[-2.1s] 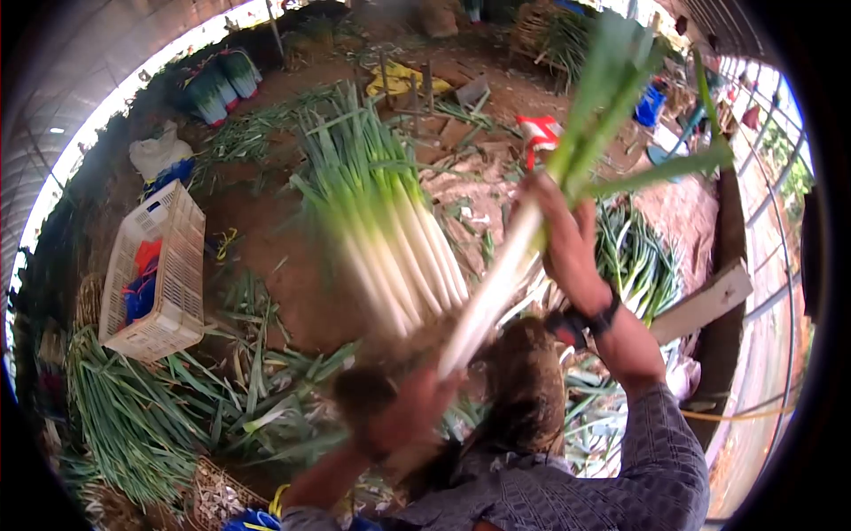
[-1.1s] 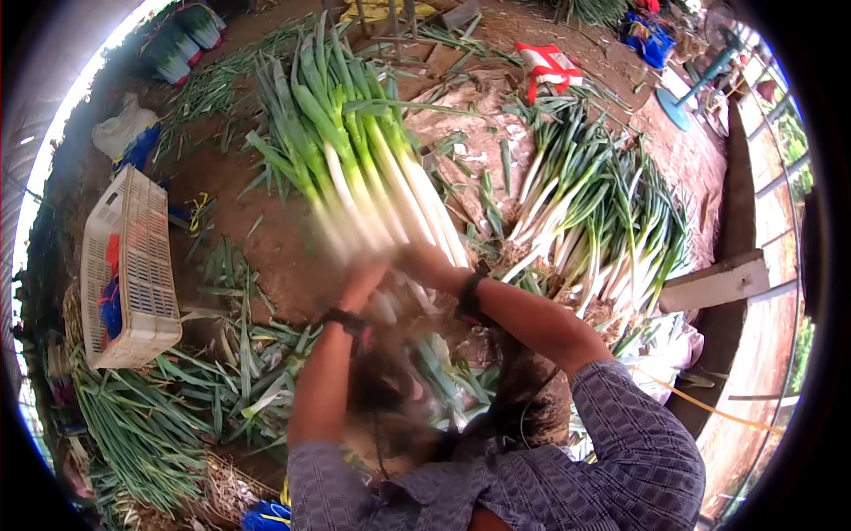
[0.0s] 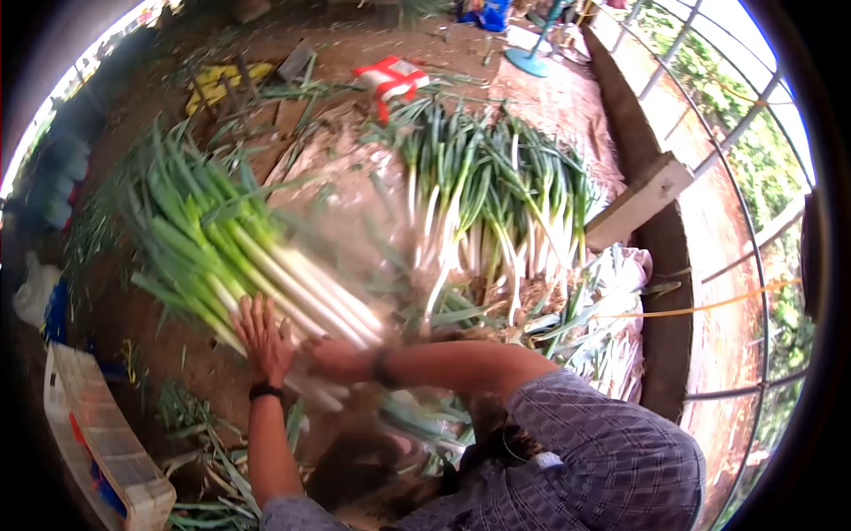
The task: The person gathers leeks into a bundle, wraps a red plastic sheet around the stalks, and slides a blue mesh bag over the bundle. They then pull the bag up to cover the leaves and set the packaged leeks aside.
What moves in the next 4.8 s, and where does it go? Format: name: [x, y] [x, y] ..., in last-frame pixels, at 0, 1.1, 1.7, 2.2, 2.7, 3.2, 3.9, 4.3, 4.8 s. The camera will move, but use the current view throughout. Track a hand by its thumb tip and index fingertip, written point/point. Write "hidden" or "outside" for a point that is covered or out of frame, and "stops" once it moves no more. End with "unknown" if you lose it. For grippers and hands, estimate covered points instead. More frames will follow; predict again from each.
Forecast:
handful of leeks: hidden [483, 189] [483, 189] [483, 189] [483, 189] [457, 189] [452, 178] [483, 205] [542, 202]
left hand: [283, 324]/[266, 299] [289, 314]/[269, 305] [288, 313]/[271, 305] [286, 314]/[271, 306] [285, 315]/[270, 306] [282, 318]/[269, 307] [283, 316]/[270, 306] [283, 320]/[272, 305] [298, 305]/[292, 292]
right hand: [313, 374]/[308, 357] [489, 247]/[487, 243] [473, 246]/[471, 245] [432, 242]/[438, 245] [453, 237]/[461, 237] [459, 240]/[464, 233] [459, 234]/[454, 238] [519, 268]/[517, 275] [579, 281]/[562, 277]

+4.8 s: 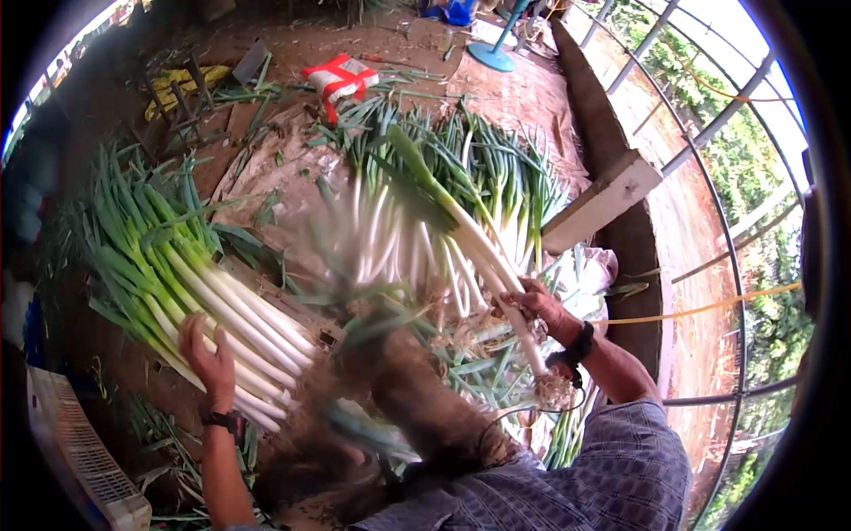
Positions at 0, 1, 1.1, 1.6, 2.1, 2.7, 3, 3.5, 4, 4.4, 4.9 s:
handful of leeks: [459, 223] hidden hidden outside [131, 520] outside outside hidden [59, 331] [100, 339] [88, 332]
left hand: [223, 332]/[217, 319] [144, 369]/[126, 358] [121, 411]/[107, 397] [112, 468]/[108, 455] [114, 449]/[116, 436] [189, 465]/[177, 433] [190, 422]/[208, 398] [138, 447]/[128, 401] [165, 367]/[139, 359] [160, 349]/[157, 348] [184, 448]/[185, 447]
right hand: [517, 302]/[500, 296] outside/[326, 480] outside/[316, 504] outside outside [324, 501]/[283, 469] [371, 514]/[358, 500] [342, 497]/[320, 477] [173, 343]/[186, 336] [221, 339]/[228, 344] [206, 334]/[210, 322]

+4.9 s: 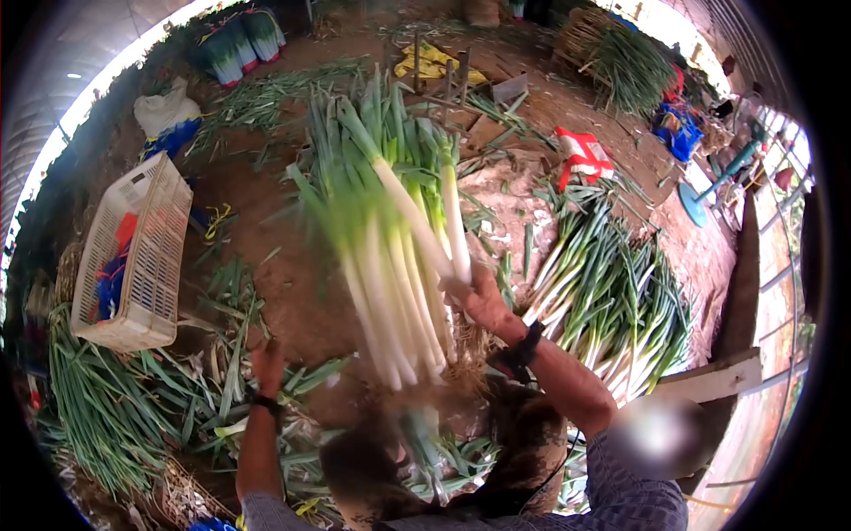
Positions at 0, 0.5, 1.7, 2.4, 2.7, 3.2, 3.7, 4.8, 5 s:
handful of leeks: [415, 192] [340, 215] [315, 278] [305, 246] [407, 103] [424, 53] [404, 222] hidden hidden
large bundle of peeled leeks: [386, 239] [386, 239] [386, 239] [386, 239] [386, 239] [386, 239] [386, 239] [398, 235] [407, 226]
left hand: [278, 337]/[278, 336] [362, 260]/[367, 272] [353, 373]/[369, 361] [378, 364]/[385, 361] [437, 274]/[442, 252] [418, 269]/[418, 256] [402, 265]/[402, 245] [420, 263]/[419, 235] [413, 245]/[420, 229]
right hand: [446, 279]/[447, 272] [453, 307]/[439, 297] [428, 321]/[434, 319] [435, 357]/[439, 347] [468, 347]/[455, 335] [482, 265]/[479, 241] [435, 339]/[439, 336] [405, 325]/[410, 284] [403, 327]/[408, 289]

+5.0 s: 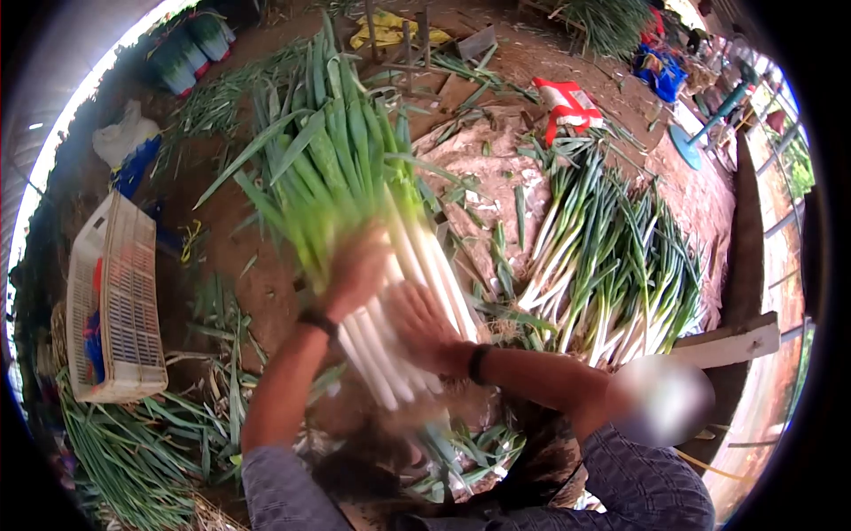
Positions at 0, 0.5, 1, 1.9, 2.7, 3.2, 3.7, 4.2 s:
large bundle of peeled leeks: [366, 239] [382, 222] [375, 258] [350, 250] [363, 229] [372, 239] [382, 261] [371, 250]
left hand: [383, 249]/[389, 228] [390, 159]/[381, 128] [404, 233]/[388, 200] [413, 331]/[403, 291] [383, 273]/[380, 243] [404, 239]/[391, 206] [426, 361]/[421, 325] [420, 362]/[418, 331]
right hand: [389, 345]/[387, 300] [389, 343]/[388, 299] [443, 292]/[441, 285] [428, 366]/[447, 361] [401, 363]/[402, 309] [427, 341]/[426, 296] [498, 357]/[498, 352] [440, 383]/[450, 373]

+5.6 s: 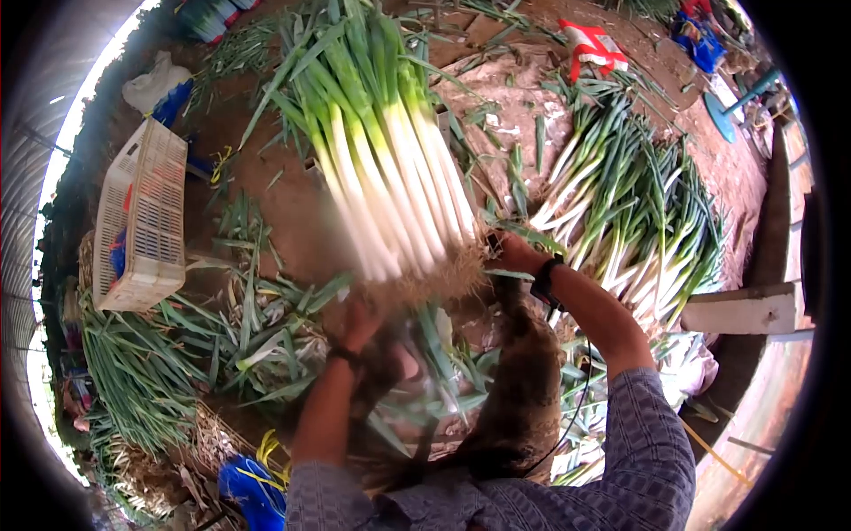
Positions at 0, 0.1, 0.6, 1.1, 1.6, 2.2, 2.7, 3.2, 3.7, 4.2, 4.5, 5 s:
metal plate: hidden hidden [474, 332] [530, 400] hidden hidden hidden hidden hidden hidden hidden hidden
white plastic crate: [140, 219] [140, 219] [140, 219] [140, 219] [140, 219] [140, 219] [140, 219] [140, 219] [144, 252] [205, 312] [218, 309] [199, 312]
red plastic sheet: hidden hidden hidden hidden hidden [126, 219] [126, 219] [126, 219] [126, 219] [126, 219] [126, 219] [184, 280]
left hand: [385, 304]/[376, 287] [386, 301]/[377, 287] [424, 365]/[413, 356] [415, 468]/[407, 440] [489, 445]/[489, 422] [308, 476]/[286, 454] [269, 429]/[267, 421] [127, 323]/[110, 300] [158, 319]/[153, 314] [283, 396]/[280, 391] [224, 339]/[222, 340] [174, 302]/[177, 305]
right hand: [485, 260]/[486, 249] [483, 260]/[486, 247] [529, 319]/[519, 299] [633, 514]/[648, 444] [702, 516]/[728, 492] [615, 429]/[625, 427] [608, 381]/[611, 378] [358, 423]/[357, 410] [219, 312]/[233, 305] [249, 337]/[248, 316] [271, 327]/[275, 320] [267, 334]/[273, 324]

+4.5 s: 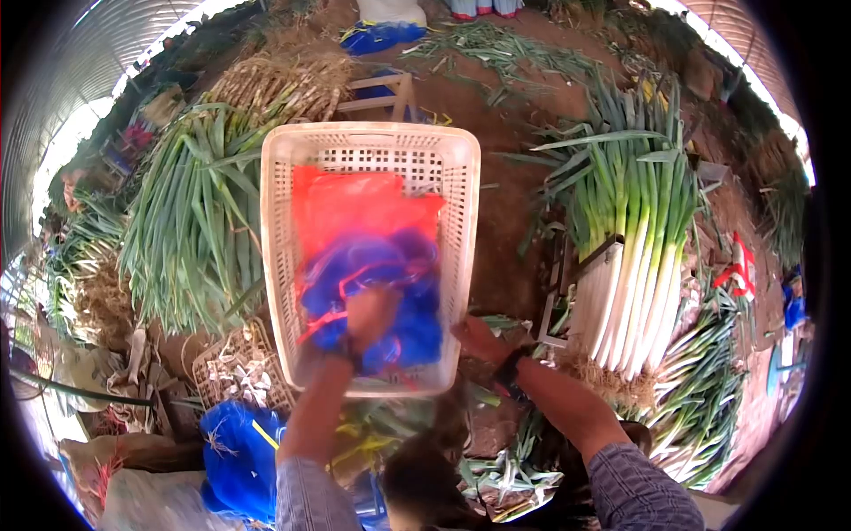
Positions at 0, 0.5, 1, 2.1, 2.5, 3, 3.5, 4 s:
red plastic sheet: [362, 206] [377, 197] [216, 378] outside [646, 520] outside outside [656, 526]
left hand: [401, 307]/[394, 304] [351, 215]/[348, 220] [280, 369]/[287, 385] [592, 486]/[612, 458] [632, 453]/[634, 444] [637, 517]/[642, 502] [659, 478]/[665, 419] [615, 445]/[620, 433]
right hand: [449, 328]/[450, 322] [458, 337]/[463, 330] [503, 395]/[542, 332] [680, 476]/[677, 460] [693, 453]/[696, 441] [657, 465]/[648, 458] [679, 499]/[679, 491] [691, 509]/[694, 494]

